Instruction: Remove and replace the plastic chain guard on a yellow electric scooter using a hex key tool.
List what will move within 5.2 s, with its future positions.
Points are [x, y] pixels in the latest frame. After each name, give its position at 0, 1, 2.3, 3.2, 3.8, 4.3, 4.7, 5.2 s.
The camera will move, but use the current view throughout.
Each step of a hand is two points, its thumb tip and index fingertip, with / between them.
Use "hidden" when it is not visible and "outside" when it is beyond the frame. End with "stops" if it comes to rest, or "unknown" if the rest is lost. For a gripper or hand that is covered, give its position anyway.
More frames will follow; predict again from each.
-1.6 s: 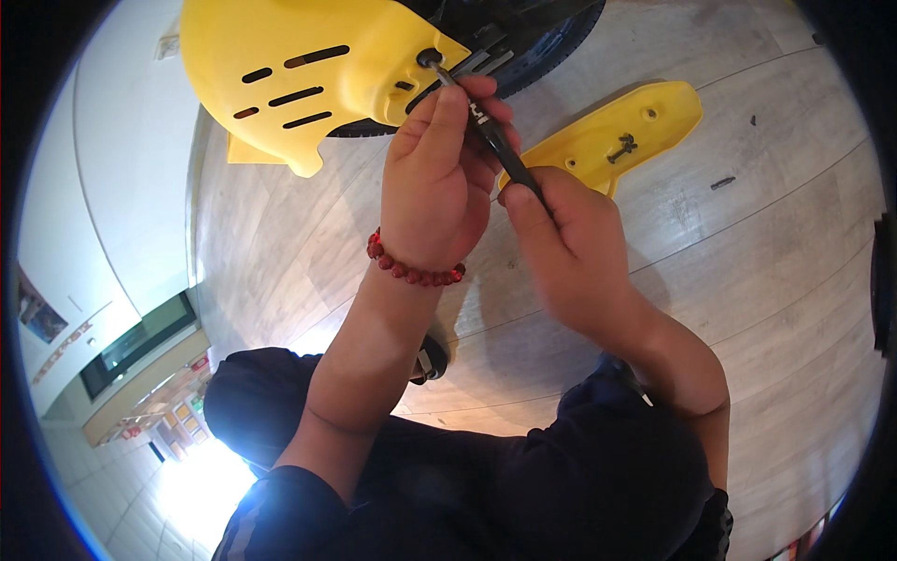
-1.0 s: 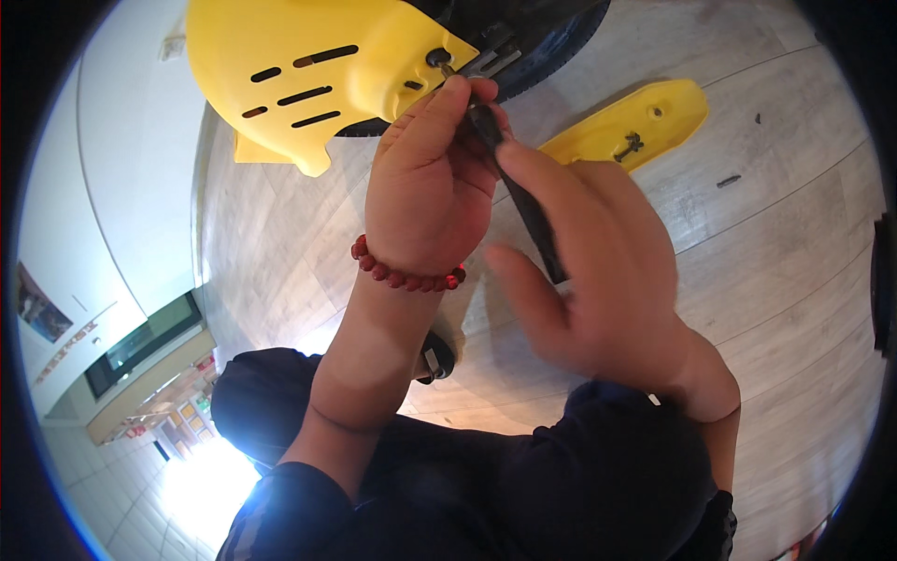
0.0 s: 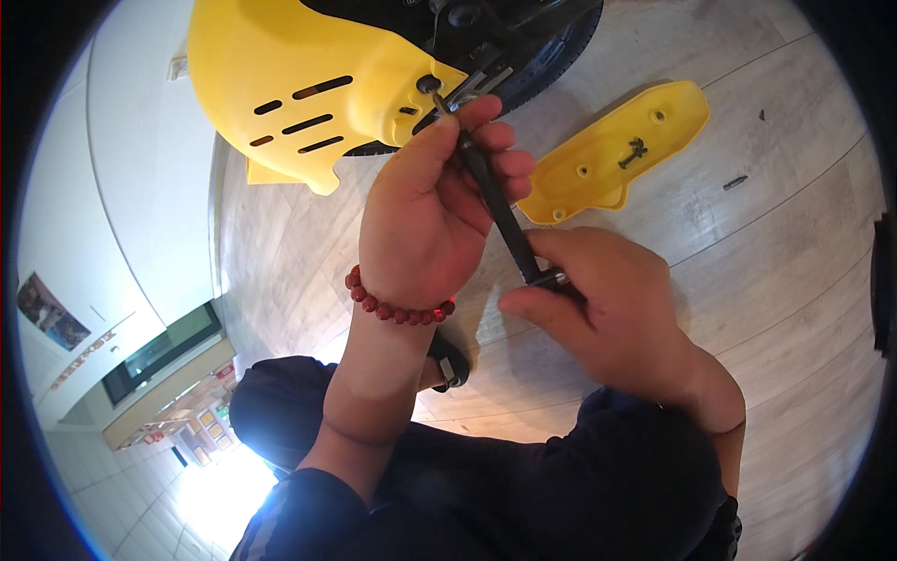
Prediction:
black L-shaped hex key driver: [498, 203] [486, 210] [535, 195] [512, 210] [515, 220] [510, 211] stops
left hand: [433, 120]/[492, 105] [434, 126]/[474, 128] [451, 126]/[500, 104] [442, 135]/[488, 114] [454, 140]/[485, 111] [435, 136]/[481, 114] [441, 129]/[481, 101] [437, 125]/[472, 99]
right hand: [517, 306]/[527, 255] [504, 318]/[508, 253] [585, 277]/[607, 192] [526, 306]/[508, 236] [530, 327]/[502, 255] [536, 293]/[545, 219] [527, 336]/[519, 249] [518, 326]/[529, 249]

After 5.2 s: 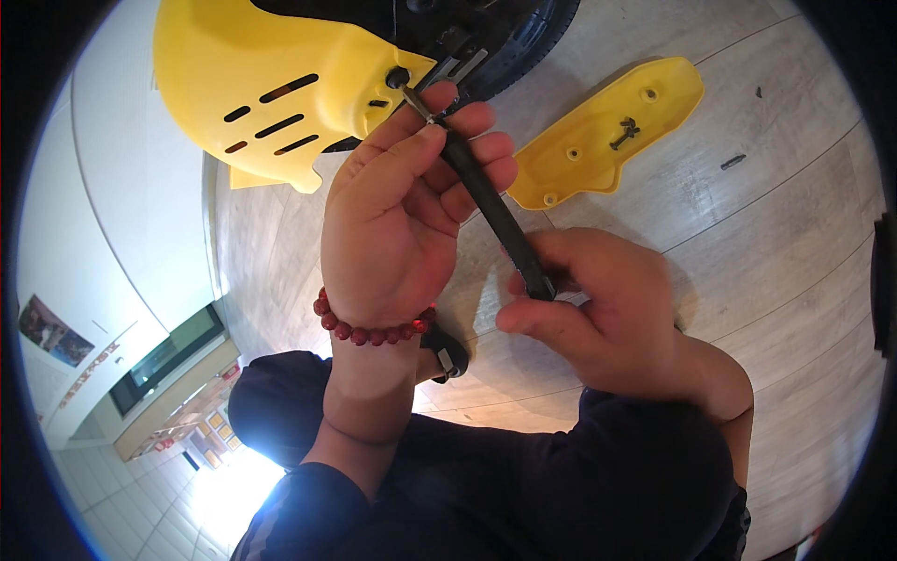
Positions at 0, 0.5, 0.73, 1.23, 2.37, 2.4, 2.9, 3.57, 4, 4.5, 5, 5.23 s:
black L-shaped hex key driver: [486, 199] [486, 200] [489, 212] [460, 214] [498, 210] [495, 211] [490, 209] [490, 201] [489, 201] [480, 199] [495, 192] [495, 207]
black fender bolt: [397, 77] [397, 77] [397, 77] [397, 77] [397, 77] [397, 77] [397, 77] [397, 77] [397, 77] [397, 86] [394, 90] [395, 103]
left hand: [407, 118]/[446, 88] [410, 134]/[455, 98] [427, 138]/[462, 102] [391, 129]/[433, 103] [430, 139]/[458, 103] [428, 140]/[460, 103] [423, 134]/[454, 105] [425, 126]/[451, 98] [417, 125]/[454, 96] [382, 116]/[375, 87] [390, 103]/[380, 91] [394, 115]/[388, 96]
right hand: [502, 327]/[512, 243] [519, 324]/[535, 218] [518, 314]/[510, 268] [501, 324]/[512, 275] [517, 326]/[516, 223] [515, 330]/[511, 233] [515, 322]/[520, 224] [508, 326]/[489, 244] [530, 283]/[531, 216] [507, 333]/[472, 291] [528, 297]/[519, 285] [546, 318]/[535, 297]

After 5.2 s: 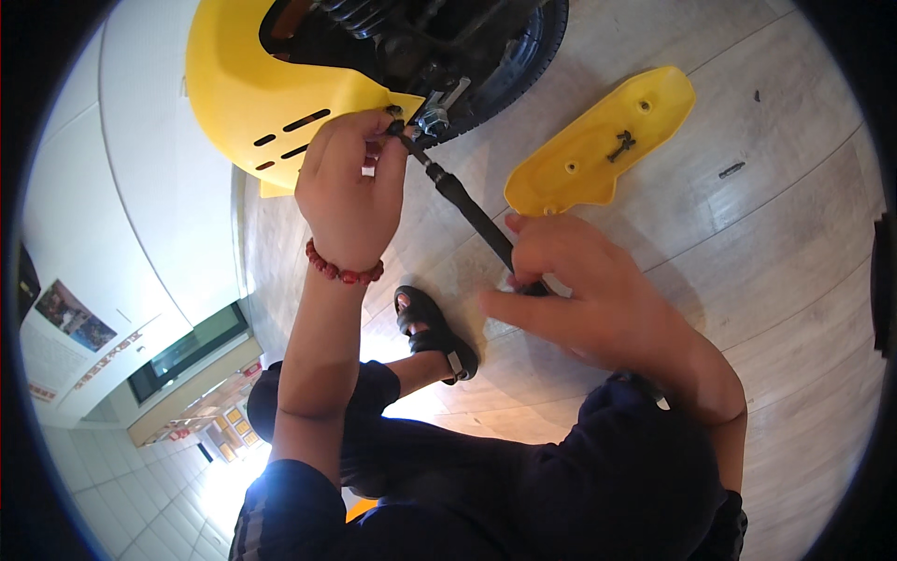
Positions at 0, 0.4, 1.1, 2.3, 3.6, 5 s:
black L-shaped hex key driver: [476, 217] [575, 214] [721, 222] [691, 186] [649, 206] [647, 212]
black fender bolt: [395, 126] [446, 159] [687, 216] [674, 179] [635, 203] hidden
left hand: [394, 136]/[387, 121] [453, 172]/[447, 149] [683, 225]/[687, 210] [607, 220]/[613, 205] [515, 165]/[517, 153] [426, 387]/[404, 305]
right hand: [522, 317]/[509, 297] [624, 274]/[626, 266] [698, 219]/[694, 190] [676, 188]/[682, 179] [638, 212]/[646, 203] [642, 219]/[651, 204]

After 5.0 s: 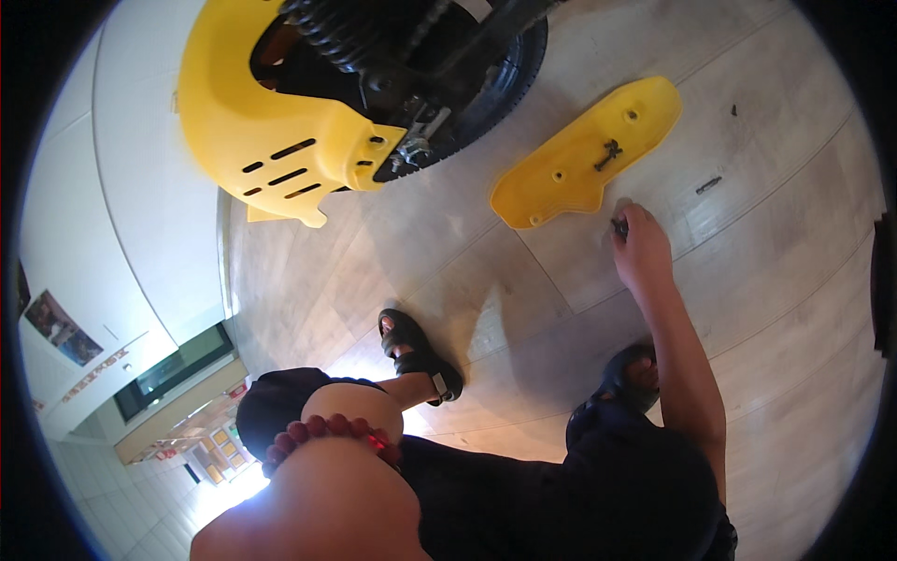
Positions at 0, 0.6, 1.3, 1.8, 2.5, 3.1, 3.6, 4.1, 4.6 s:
black L-shaped hex key driver: [621, 227] [660, 214] [660, 221] [664, 222] [670, 237] [676, 357] [635, 552] hidden hidden
yellow slotted rear fender: [255, 137] [240, 140] [245, 131] [241, 140] [235, 132] stops
left hand: [401, 424]/[376, 350] [240, 92]/[176, 33] [246, 61]/outside [246, 65]/outside [201, 150]/[168, 114] [230, 275]/[235, 255] [294, 488]/[299, 461] [276, 486]/[290, 466] [214, 412]/[223, 400]
right hand: [616, 234]/[625, 219] [648, 222]/[663, 197] [647, 226]/[660, 200] [649, 225]/[662, 195] [649, 238]/[662, 208] [666, 351]/[678, 336] [637, 549]/[641, 544] outside/[540, 556] [430, 506]/[454, 503]

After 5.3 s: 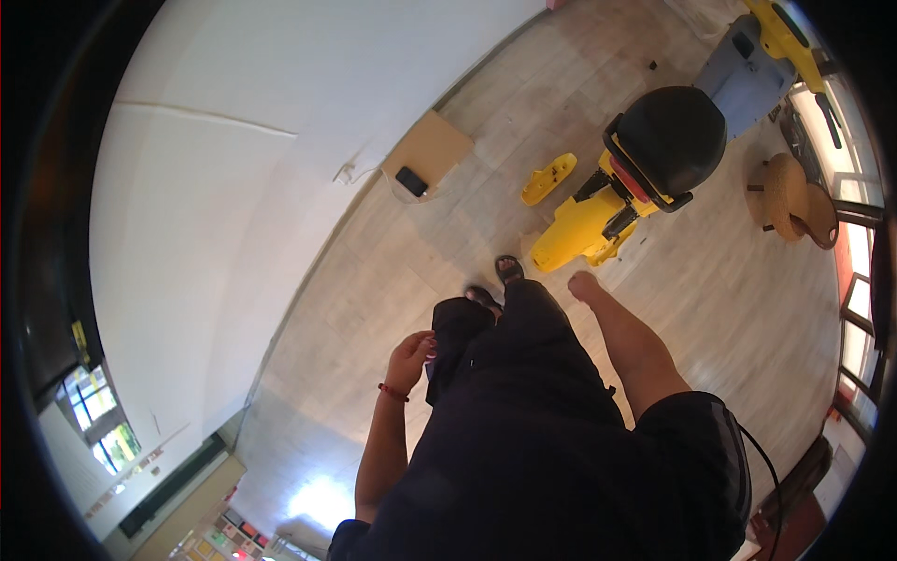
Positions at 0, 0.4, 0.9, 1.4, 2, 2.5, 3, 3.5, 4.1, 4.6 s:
black L-shaped hex key driver: hidden [558, 298] [536, 321] [597, 147] [656, 61] [688, 51] [688, 39] [631, 28] [599, 26] [572, 51]
left hand: [427, 339]/[433, 332] [375, 220]/[383, 217] [431, 76]/[437, 79] [556, 34]/[558, 42] [641, 39]/[638, 49] [700, 47]/[697, 55] [709, 59]/[701, 58] [655, 49]/[645, 47] [616, 48]/[607, 43] [591, 68]/[582, 73]
right hand: [571, 286]/[575, 289] [551, 280]/[551, 284] [533, 305]/[537, 303] [600, 138]/[596, 141] [676, 74]/[673, 66] [684, 57]/[682, 56] [682, 32]/[683, 34] [621, 15]/[625, 20] [592, 12]/[593, 20] [564, 43]/[571, 49]

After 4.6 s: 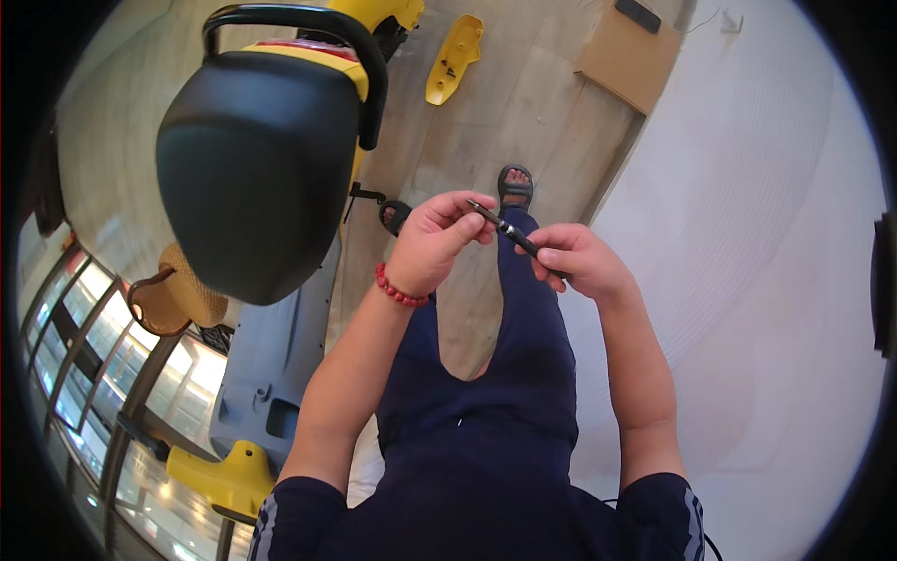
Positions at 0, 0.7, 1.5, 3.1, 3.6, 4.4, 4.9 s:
black L-shaped hex key driver: [523, 241] [557, 252] [553, 267] [385, 212] [372, 78] outside hidden
left hand: [476, 218]/[488, 201] [547, 252]/[564, 239] [531, 227]/[542, 218] [388, 239]/[419, 233] [384, 96]/[414, 99] outside unknown
right hand: [541, 254]/[522, 247] [555, 264]/[538, 253] [569, 280]/[536, 287] [566, 235]/[580, 232] [345, 54]/[370, 66] outside unknown

